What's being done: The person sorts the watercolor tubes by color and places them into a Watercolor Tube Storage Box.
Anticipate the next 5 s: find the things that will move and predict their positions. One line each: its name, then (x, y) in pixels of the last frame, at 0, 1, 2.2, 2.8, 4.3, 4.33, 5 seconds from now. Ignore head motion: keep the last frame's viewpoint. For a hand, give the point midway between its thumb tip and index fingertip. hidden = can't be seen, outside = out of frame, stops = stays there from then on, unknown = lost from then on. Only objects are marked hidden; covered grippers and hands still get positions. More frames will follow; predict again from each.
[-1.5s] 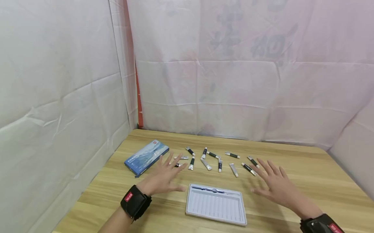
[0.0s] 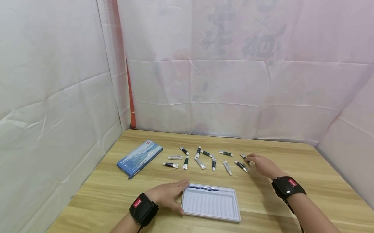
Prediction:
white plastic paint tray: (211, 203) (214, 189) hidden (213, 188) stops
green paint tube: (246, 159) (250, 164) (249, 169) (231, 192) stops
left hand: (194, 201) (201, 185) unknown
right hand: (257, 165) (258, 169) (255, 172) (237, 194) (237, 199) (237, 199) (235, 186)

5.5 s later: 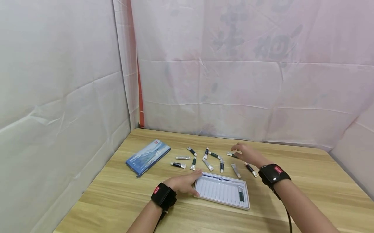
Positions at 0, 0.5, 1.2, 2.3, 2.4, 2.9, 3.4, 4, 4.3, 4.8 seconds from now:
green paint tube: (233, 155) (233, 154) (235, 156) (234, 156) (234, 157) (230, 165) (234, 179) (235, 195) stops
right hand: (241, 155) (242, 157) (241, 156) (240, 159) (240, 160) (237, 168) (240, 182) (243, 197) (243, 199) (246, 201)

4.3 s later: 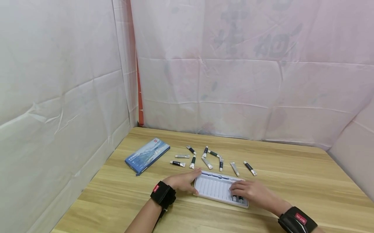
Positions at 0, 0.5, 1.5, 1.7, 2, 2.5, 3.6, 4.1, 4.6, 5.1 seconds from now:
green paint tube: (213, 153) (213, 153) (213, 153) (213, 153) (213, 153) (213, 153) (215, 152) (215, 152) (218, 168) (229, 181)
right hand: (242, 197) (245, 199) (242, 201) (242, 201) (238, 183) (221, 156) (223, 154) (222, 154) (225, 170) (235, 184)

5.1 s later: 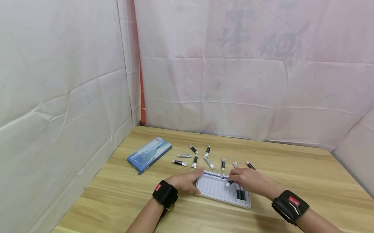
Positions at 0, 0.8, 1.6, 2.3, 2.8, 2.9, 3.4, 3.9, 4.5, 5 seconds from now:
green paint tube: (231, 182) (235, 192) stops
right hand: (238, 185) (241, 194) (240, 199) (239, 196) (211, 162) (205, 162) (199, 161) (201, 158) (200, 159) (205, 165)

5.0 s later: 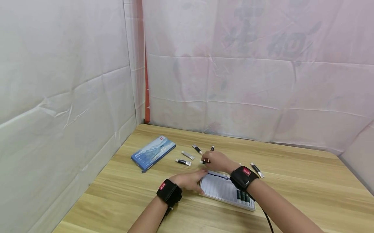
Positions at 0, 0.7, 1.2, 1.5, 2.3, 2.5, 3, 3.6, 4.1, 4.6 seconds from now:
green paint tube: (205, 162) (221, 172) (232, 181) (234, 188) (234, 194) stops
right hand: (209, 166) (226, 176) (237, 186) (240, 194) (240, 200) (241, 200) (241, 203) (256, 172) (264, 170) (262, 169)

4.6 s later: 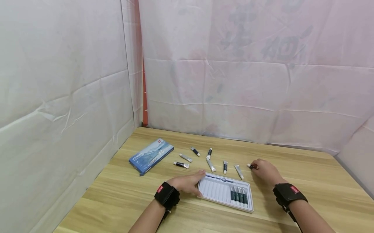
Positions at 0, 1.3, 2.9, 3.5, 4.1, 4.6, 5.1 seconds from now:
dark paint tube: (252, 166) (232, 175) (227, 193) stops
right hand: (260, 170) (239, 179) (232, 197) (235, 200) stops

